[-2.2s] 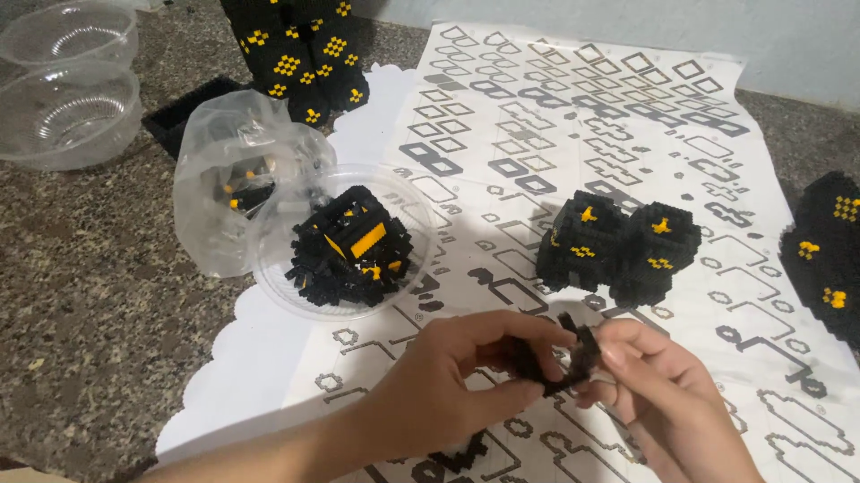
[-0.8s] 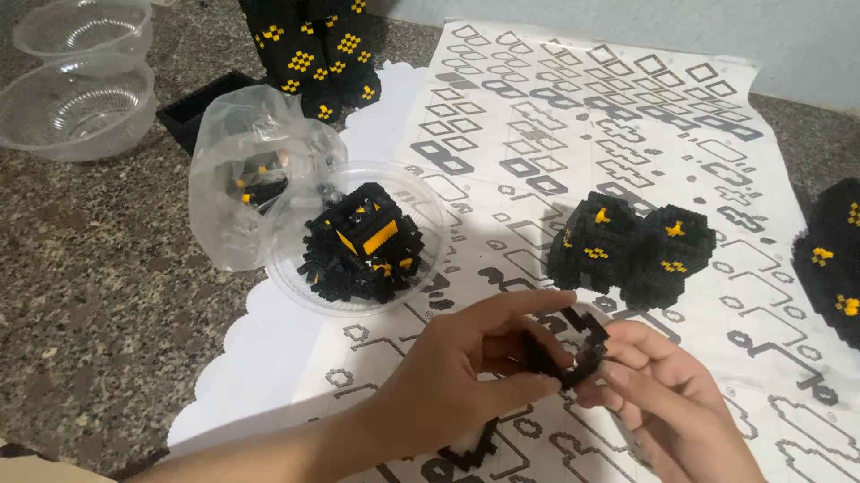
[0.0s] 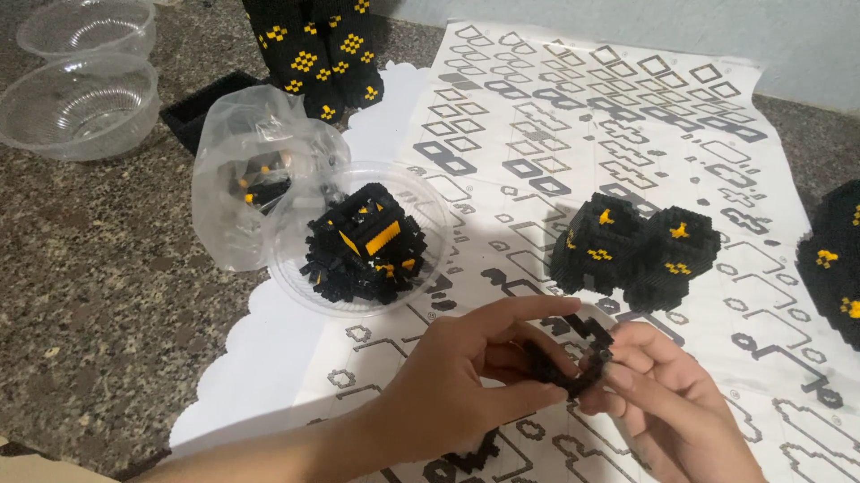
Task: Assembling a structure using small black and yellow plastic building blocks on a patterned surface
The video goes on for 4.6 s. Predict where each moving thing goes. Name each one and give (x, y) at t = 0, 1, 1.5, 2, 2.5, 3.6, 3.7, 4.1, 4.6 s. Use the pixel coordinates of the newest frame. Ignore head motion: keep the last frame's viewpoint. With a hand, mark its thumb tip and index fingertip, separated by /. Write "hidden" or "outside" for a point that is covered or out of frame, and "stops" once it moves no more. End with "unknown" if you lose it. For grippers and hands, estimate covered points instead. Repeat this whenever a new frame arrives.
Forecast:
black block frame piece: (571, 352) (562, 356) (562, 359) (567, 368) (564, 366) (558, 366) (559, 368) (583, 387) (578, 408)
left hand: (560, 392)/(579, 307) (559, 402)/(555, 325) (560, 407)/(554, 331) (576, 418)/(583, 344) (563, 410)/(581, 319) (578, 413)/(571, 338) (570, 384)/(563, 361) (564, 430)/(577, 426) (581, 435)/(584, 440)
right hand: (614, 371)/(606, 345) (609, 365)/(600, 359) (595, 369)/(586, 359) (596, 378)/(588, 357) (607, 375)/(585, 356) (591, 384)/(609, 346) (586, 385)/(617, 362) (601, 417)/(612, 427) (598, 440)/(601, 432)

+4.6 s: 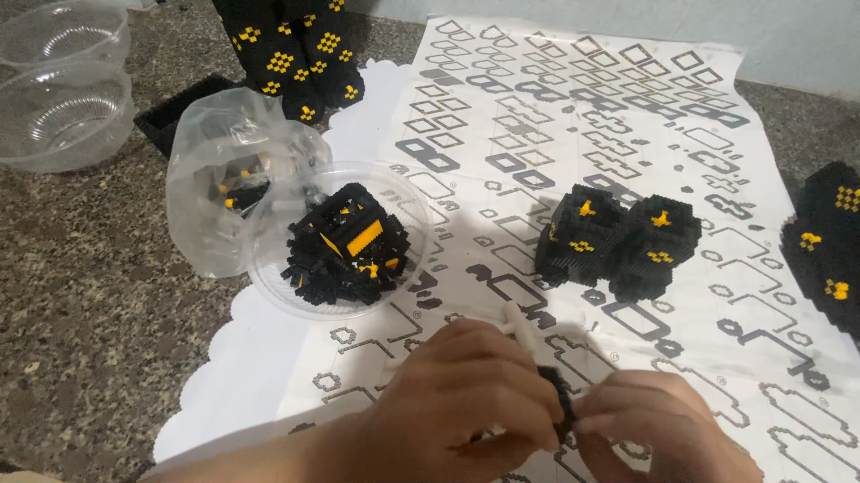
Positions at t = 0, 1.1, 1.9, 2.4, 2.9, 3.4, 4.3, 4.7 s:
black block frame piece: (554, 400) (529, 364) (534, 368) (532, 365) (534, 366) (531, 361) (538, 336) (540, 336)
left hand: (550, 428)/(554, 433) (524, 344)/(530, 334) (527, 347)/(532, 334) (524, 341)/(529, 329) (523, 339)/(528, 330) (521, 335)/(526, 328) (540, 376)/(550, 352) (535, 369)/(551, 342)
right hand: (578, 431)/(580, 423) (561, 372)/(554, 358) (569, 376)/(547, 362) (559, 377)/(541, 358) (558, 372)/(550, 358) (566, 364)/(570, 353) (577, 371)/(567, 355) (567, 382)/(554, 353)

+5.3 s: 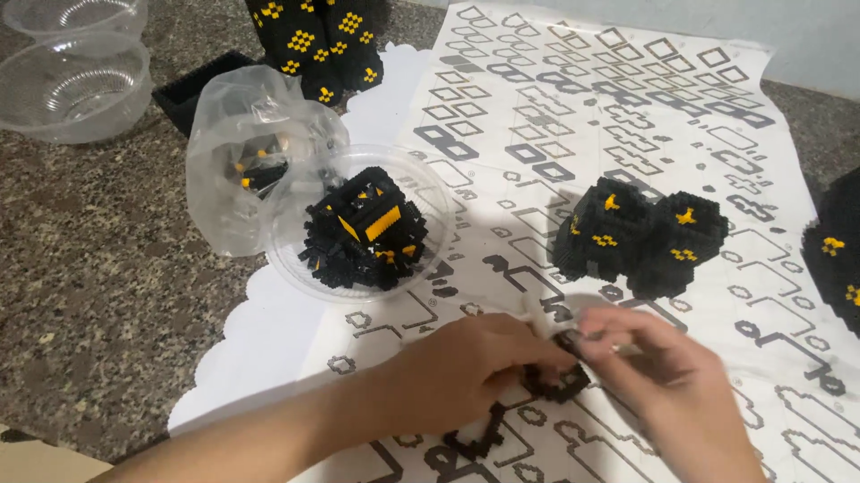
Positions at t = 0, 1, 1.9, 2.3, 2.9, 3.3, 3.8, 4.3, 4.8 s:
black block frame piece: (554, 372) (561, 377) (563, 377) (560, 373) (542, 368) (537, 359) stops
small white plastic hammer: (540, 322) (555, 363) (556, 338) (544, 304) (523, 280) stops
left hand: (526, 377)/(573, 367) (525, 360)/(524, 365) (541, 344)/(564, 332) (473, 320)/(529, 292) (518, 343)/(526, 329) (511, 336)/(524, 335) (509, 324)/(523, 324) (506, 330)/(528, 311) (510, 330)/(527, 312)
right hand: (583, 351)/(575, 329) (570, 375)/(576, 349) (571, 377)/(578, 355) (560, 395)/(573, 341) (541, 406)/(545, 345) (548, 406)/(558, 327) (577, 370)/(565, 328) (578, 372)/(565, 330) (587, 365)/(569, 330)

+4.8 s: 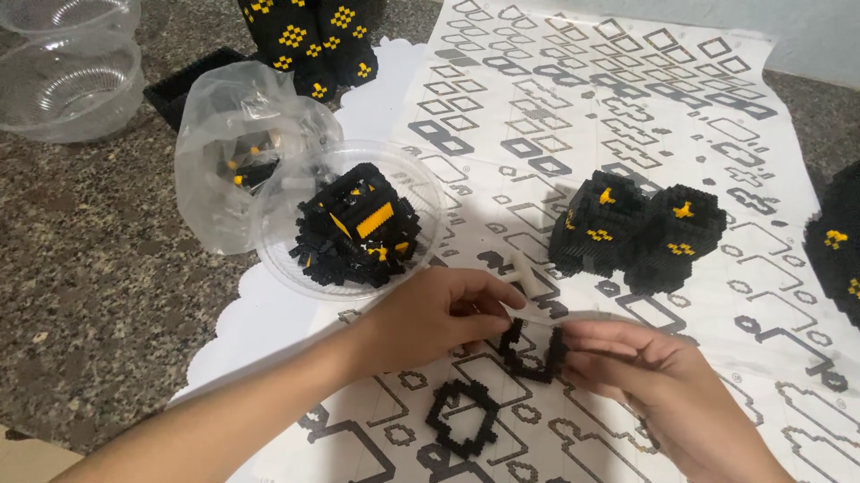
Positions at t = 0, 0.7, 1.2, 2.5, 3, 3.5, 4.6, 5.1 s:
black block frame piece: (533, 350) (531, 350) (532, 358) (533, 366) (527, 367) (527, 355) (532, 349) (535, 347)
left hand: (503, 326)/(522, 308) (496, 330)/(519, 306) (500, 336)/(522, 320) (511, 334)/(526, 332) (510, 331)/(528, 332) (520, 303)/(538, 312) (517, 330)/(531, 328) (515, 327)/(527, 327)
right hand: (582, 362)/(565, 326) (585, 353)/(561, 326) (575, 363)/(558, 330) (591, 337)/(556, 331) (582, 347)/(552, 329) (562, 382)/(555, 355) (586, 346)/(560, 330) (592, 341)/(574, 321)

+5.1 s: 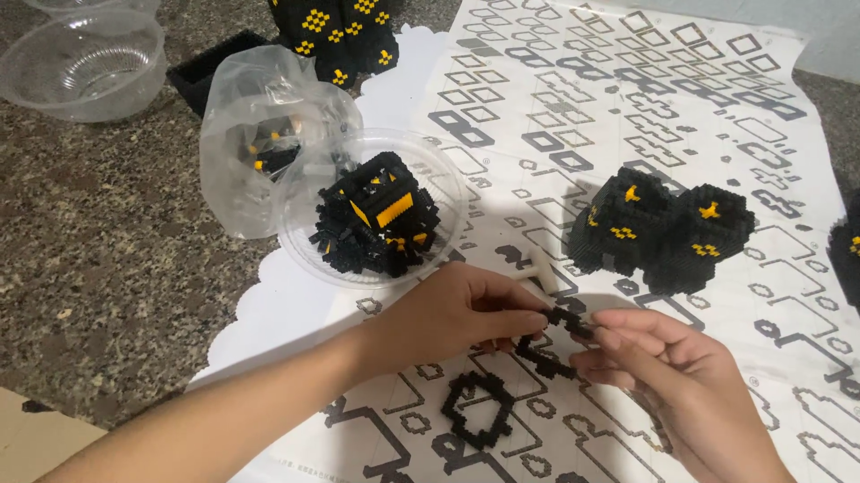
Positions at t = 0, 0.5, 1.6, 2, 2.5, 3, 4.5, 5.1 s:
black block frame piece: (555, 342) (554, 345) (535, 345) (532, 348) (531, 357) (531, 353) (490, 304) (515, 351)
left hand: (540, 322)/(550, 323) (537, 320)/(548, 324) (533, 323)/(542, 319) (531, 326)/(539, 322) (527, 337)/(519, 331) (527, 331)/(527, 326) (440, 193)/(422, 232) (355, 267)/(397, 247)
right hand: (614, 339)/(594, 318) (611, 343)/(598, 319) (724, 299)/(717, 295) (769, 204)/(762, 198) (436, 256)/(419, 243) (380, 278)/(354, 249) (515, 305)/(501, 264) (514, 345)/(508, 319)

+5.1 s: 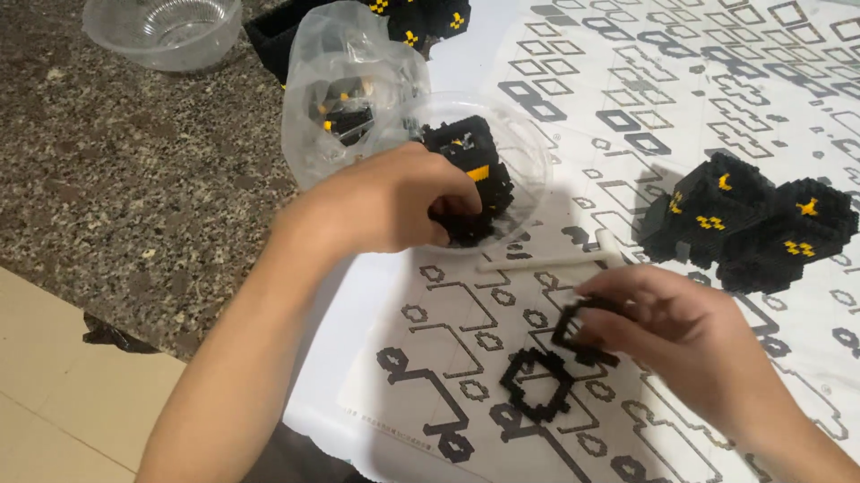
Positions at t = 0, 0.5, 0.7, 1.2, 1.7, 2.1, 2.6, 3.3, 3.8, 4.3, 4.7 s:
black block frame piece: (586, 331) (615, 318) (617, 311) (655, 314) (654, 317) (655, 318) (649, 320) stops
black block box with yellow stripes: (464, 154) (464, 154) (464, 154) (459, 151) (456, 149) (462, 145) (471, 140) (517, 179) stops
left hand: (433, 232)/(473, 216) (477, 226)/(496, 222) (444, 217)/(502, 230) (486, 204)/(456, 226) (465, 200)/(453, 221) (494, 183)/(512, 186) (487, 181)/(501, 102) (485, 144)/(474, 111) (452, 219)/(462, 224) (449, 179)/(479, 207) (452, 174)/(475, 200)
right hand: (587, 325)/(580, 299) (642, 313)/(627, 289) (647, 305)/(630, 279) (687, 318)/(667, 285) (685, 314)/(664, 288) stops

